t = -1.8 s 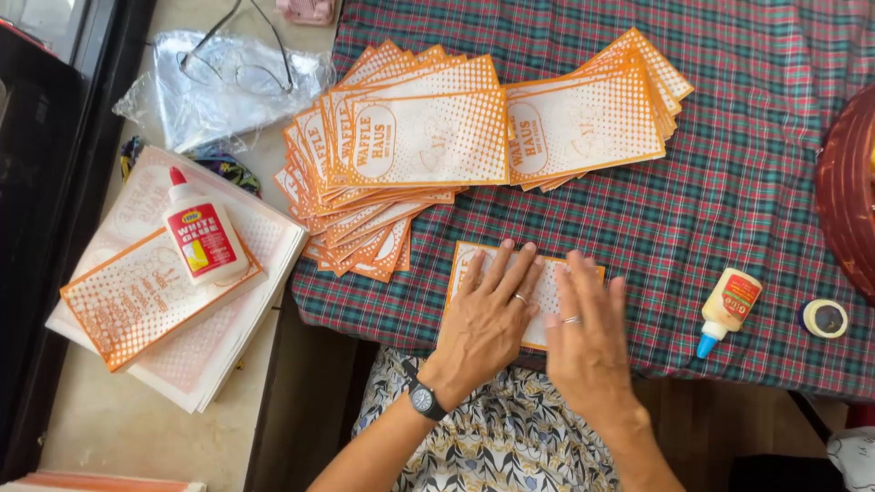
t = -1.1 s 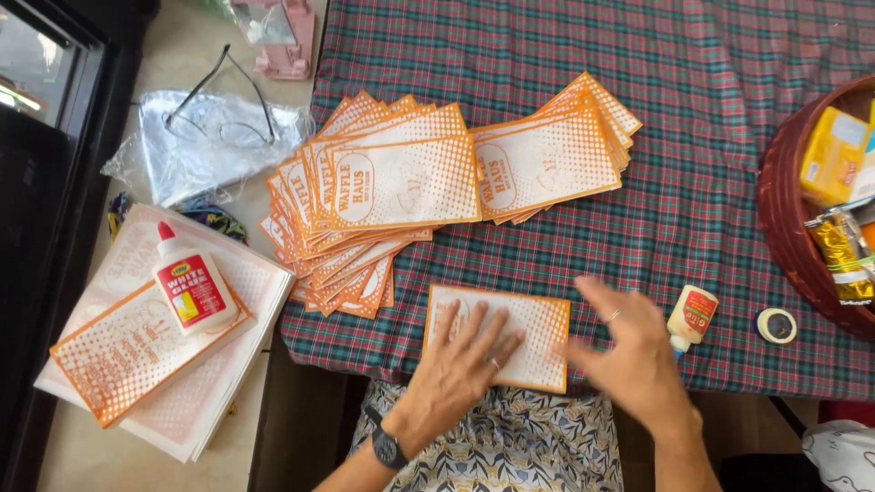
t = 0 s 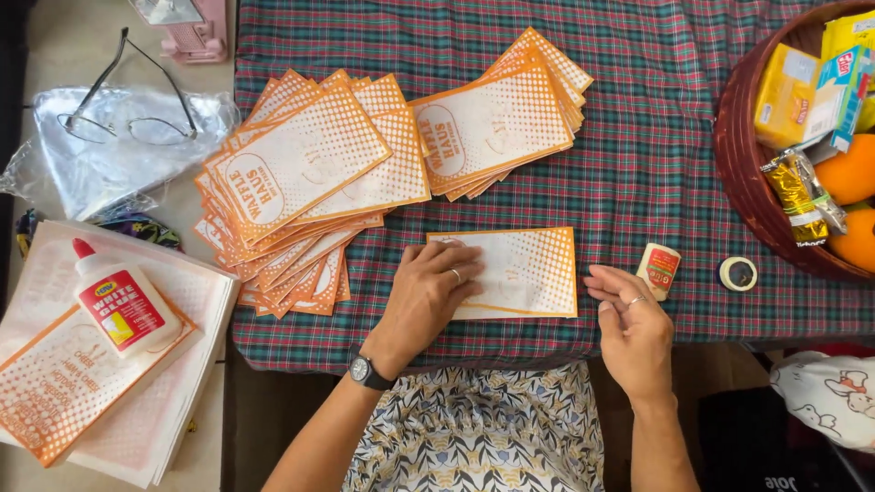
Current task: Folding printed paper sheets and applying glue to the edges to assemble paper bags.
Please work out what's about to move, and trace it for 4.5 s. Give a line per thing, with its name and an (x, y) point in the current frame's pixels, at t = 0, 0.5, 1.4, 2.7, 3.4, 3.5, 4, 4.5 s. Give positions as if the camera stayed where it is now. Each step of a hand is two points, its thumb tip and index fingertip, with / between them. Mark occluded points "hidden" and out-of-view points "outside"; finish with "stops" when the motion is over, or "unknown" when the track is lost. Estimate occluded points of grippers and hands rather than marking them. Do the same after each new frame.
orange and white Waffle Haus folded paper sheet: (502, 273) (504, 269) (496, 239) (491, 233) (476, 260) stops
small glue bottle with blue nozzle: (656, 272) (656, 272) (655, 263) (641, 255) stops
left hand: (481, 284)/(481, 273) (517, 322)/(496, 300) (550, 295)/(537, 234) (568, 310)/(545, 228) (533, 340)/(519, 269) (537, 334)/(521, 268) (543, 331)/(526, 267) (547, 331)/(527, 267)
right hand: (608, 304)/(592, 270) (586, 278)/(549, 244) (667, 250)/(668, 233) (576, 305)/(580, 301) (566, 327)/(564, 330) (563, 330)/(564, 332) (552, 342)/(560, 318) (561, 342)/(567, 322)

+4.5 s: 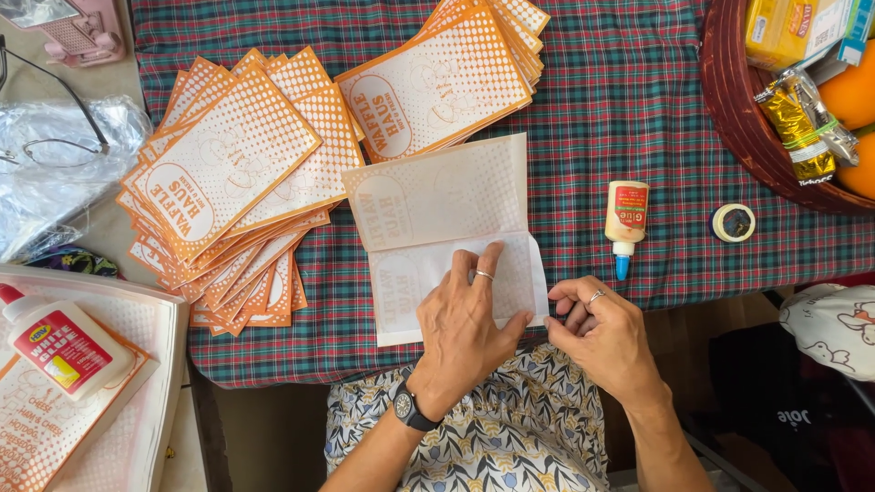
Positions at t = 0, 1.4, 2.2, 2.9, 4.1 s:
left hand: (528, 314)/(499, 246) (525, 311)/(522, 222) (530, 305)/(525, 219) (525, 302)/(517, 225) (543, 266)/(518, 222)
right hand: (547, 321)/(550, 300) (543, 318)/(552, 294) (558, 308)/(556, 303) (536, 327)/(542, 315) (531, 328)/(534, 318)

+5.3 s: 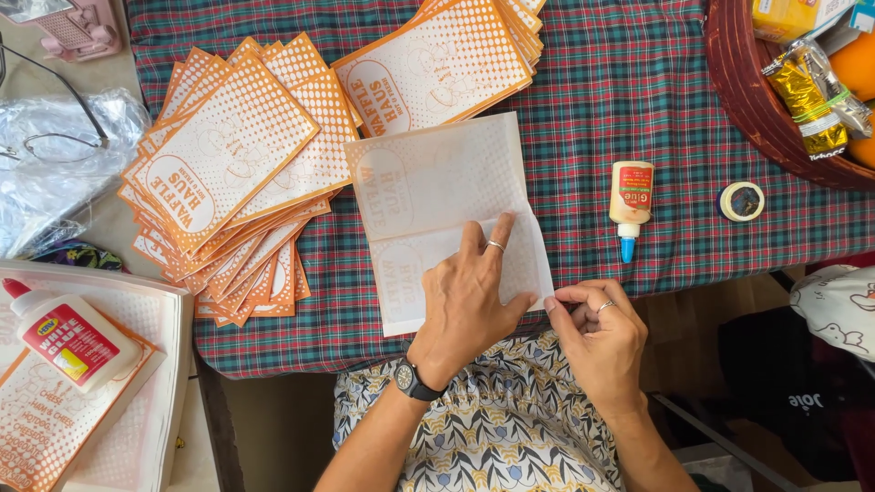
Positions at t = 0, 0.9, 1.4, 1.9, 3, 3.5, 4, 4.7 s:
left hand: (532, 296)/(509, 216) (531, 302)/(509, 235) (526, 308)/(501, 240) (521, 310)/(498, 240) (520, 316)/(497, 240) (519, 317)/(495, 239) (532, 303)/(496, 237) (518, 286)/(496, 234)
right hand: (551, 300)/(556, 298) (558, 306)/(561, 294) (545, 305)/(556, 290) (560, 305)/(558, 301) (539, 307)/(556, 297) (542, 308)/(555, 300) (555, 318)/(554, 310) (538, 325)/(536, 310)

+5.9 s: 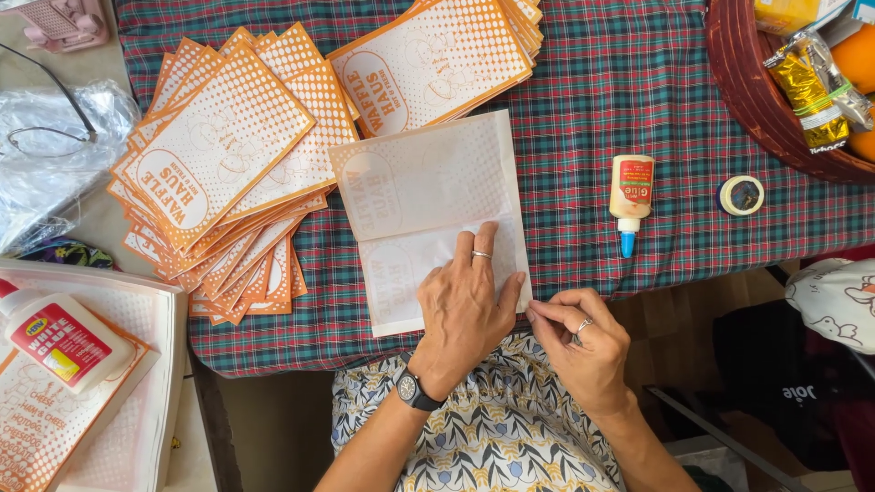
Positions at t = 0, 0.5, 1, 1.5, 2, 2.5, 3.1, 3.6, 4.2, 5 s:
small glue bottle with blue nozzle: (630, 194) (630, 194) (630, 194) (630, 194) (645, 207) (584, 244) (588, 291) (619, 329) (573, 332) (492, 336)
left hand: (520, 271)/(495, 225) (515, 252)/(512, 229) (517, 250)/(517, 203) (514, 254)/(526, 201) (517, 271)/(493, 235) (514, 274)/(493, 238) (507, 305)/(495, 238) (535, 282)/(492, 227) (510, 272)/(491, 248) (490, 261)/(486, 265)
right hand: (530, 311)/(532, 303) (529, 314)/(531, 304) (537, 315)/(534, 304) (601, 267)/(601, 269) (612, 218)/(648, 183) (562, 245)/(581, 229) (569, 293)/(580, 280) (599, 330)/(613, 310) (556, 334)/(573, 314) (495, 338)/(509, 310)

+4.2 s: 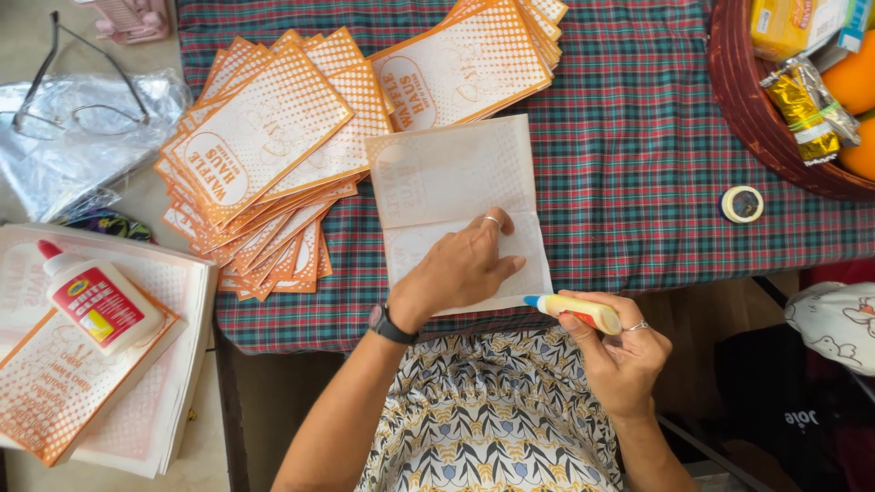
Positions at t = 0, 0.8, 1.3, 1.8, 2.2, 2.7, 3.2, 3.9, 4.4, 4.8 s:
orange and white Waffle Haus folded paper sheet: (458, 217) (452, 220) (457, 215) (469, 218) (471, 249) (466, 253) stops
small glue bottle with blue nozzle: (580, 312) (508, 306) (616, 203) (621, 209) stops
left hand: (521, 260)/(503, 239) (505, 241)/(500, 251) (464, 141)/(437, 148) (483, 152)/(476, 152) (468, 270)/(486, 263) (451, 293)/(477, 285) (452, 302)/(470, 295) (453, 304)/(466, 297) (447, 303)/(464, 296) (420, 300)/(442, 294)
right hand: (563, 316)/(579, 298) (507, 312)/(521, 289) (613, 202)/(632, 162) (540, 255)/(528, 246) (573, 259)/(578, 252) (533, 292)/(548, 295) (533, 308)/(537, 294) (529, 298)/(526, 299) stops

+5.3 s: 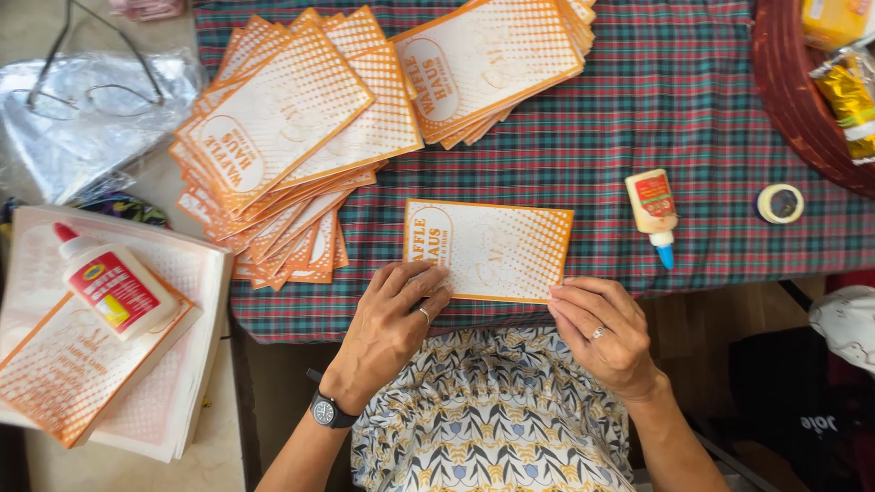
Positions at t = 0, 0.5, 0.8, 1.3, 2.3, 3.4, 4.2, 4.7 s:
orange and white Waffle Haus folded paper sheet: (487, 251) (494, 256) (491, 257) (487, 258) (505, 302) (484, 246) (474, 240) (472, 252)
left hand: (431, 297)/(450, 292) (426, 303)/(431, 287) (430, 303)/(436, 293) (433, 293)/(432, 283) (429, 320)/(428, 302) (404, 294)/(423, 287) (515, 322)/(543, 287) (527, 276)/(536, 251)
right hand: (551, 302)/(548, 303) (556, 308)/(558, 302) (559, 300)/(556, 303) (544, 299)/(546, 271) (590, 323)/(596, 303) (581, 297)/(581, 293) (566, 204)/(563, 169) (541, 267)/(536, 219)

